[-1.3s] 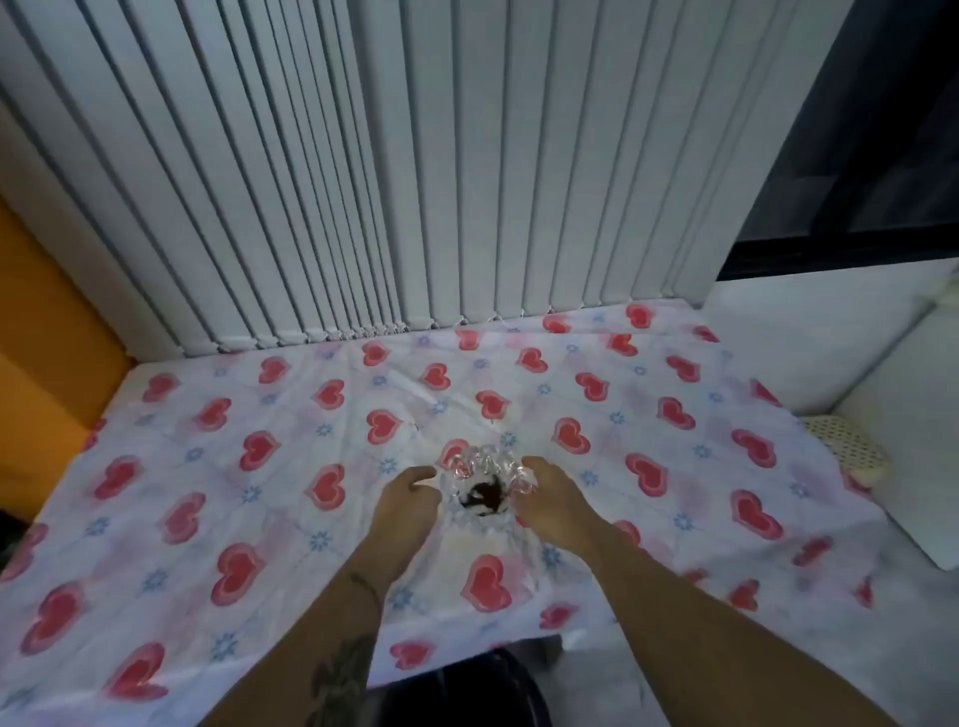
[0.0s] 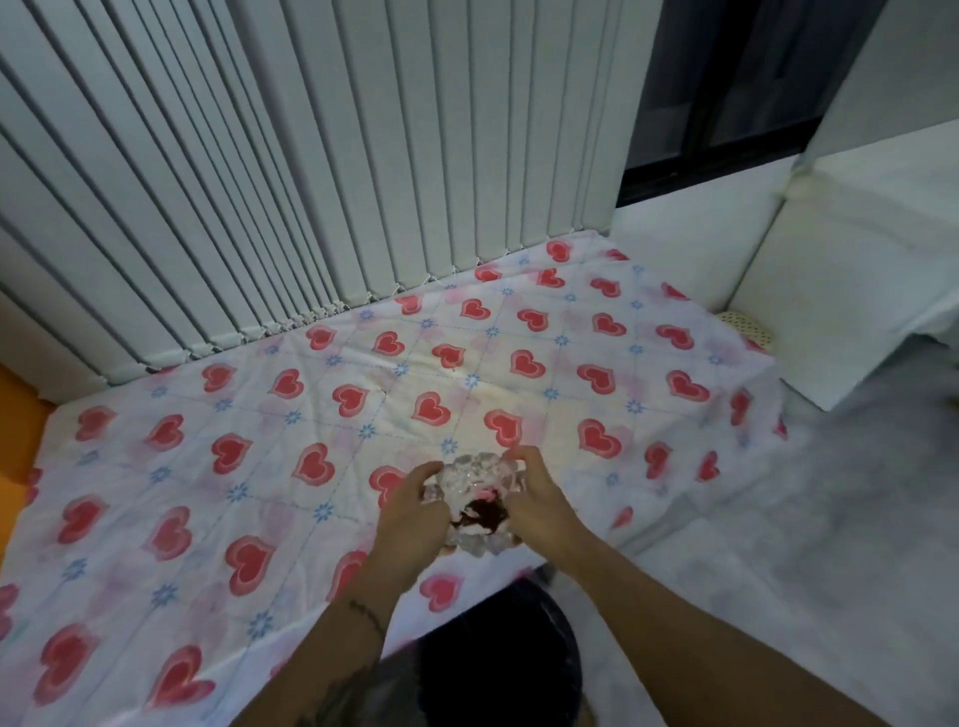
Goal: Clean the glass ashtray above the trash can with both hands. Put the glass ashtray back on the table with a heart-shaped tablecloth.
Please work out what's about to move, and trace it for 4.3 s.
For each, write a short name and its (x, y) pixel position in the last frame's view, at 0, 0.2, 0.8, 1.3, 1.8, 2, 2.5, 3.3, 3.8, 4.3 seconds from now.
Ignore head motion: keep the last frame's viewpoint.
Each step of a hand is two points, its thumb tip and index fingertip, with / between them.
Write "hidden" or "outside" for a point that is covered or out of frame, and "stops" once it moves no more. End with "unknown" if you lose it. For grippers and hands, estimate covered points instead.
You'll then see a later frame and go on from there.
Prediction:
clear glass ashtray: (478, 504) (455, 583) outside (506, 699) (502, 669) (505, 660) (486, 660) (481, 655) (483, 671) (485, 680)
left hand: (444, 500)/(446, 465) (415, 571)/(426, 527) (453, 720)/(465, 665) (486, 688)/(486, 658) (489, 672)/(493, 645) (446, 657)/(450, 630) (430, 666)/(434, 630) (468, 655)/(471, 633) (459, 676)/(468, 644) (461, 693)/(470, 662)
right hand: (515, 503)/(500, 461) (486, 579)/(482, 523) outside/(506, 678) (524, 719)/(515, 659) (507, 675)/(510, 642) (521, 668)/(519, 637) (506, 670)/(491, 647) (502, 664)/(485, 646) (502, 685)/(486, 651) (492, 689)/(487, 656)

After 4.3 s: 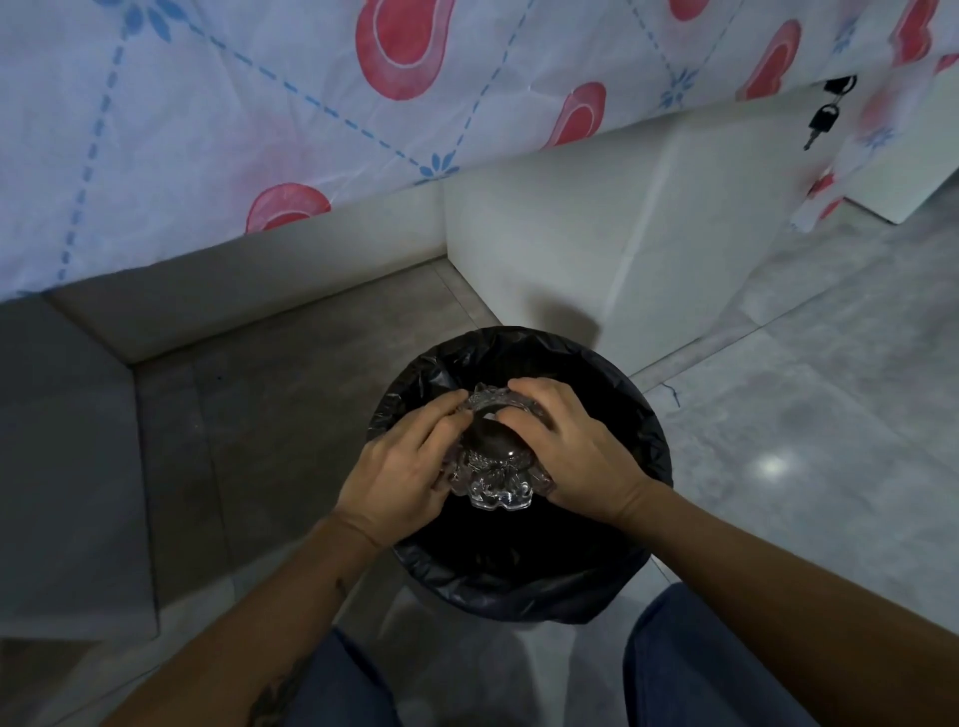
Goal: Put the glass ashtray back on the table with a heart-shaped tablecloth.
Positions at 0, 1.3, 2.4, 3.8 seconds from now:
clear glass ashtray: (496, 448) (501, 431) outside outside
left hand: (451, 477)/(468, 419) (442, 438)/(474, 394) outside outside
right hand: (510, 462)/(499, 410) (522, 449)/(510, 392) outside outside

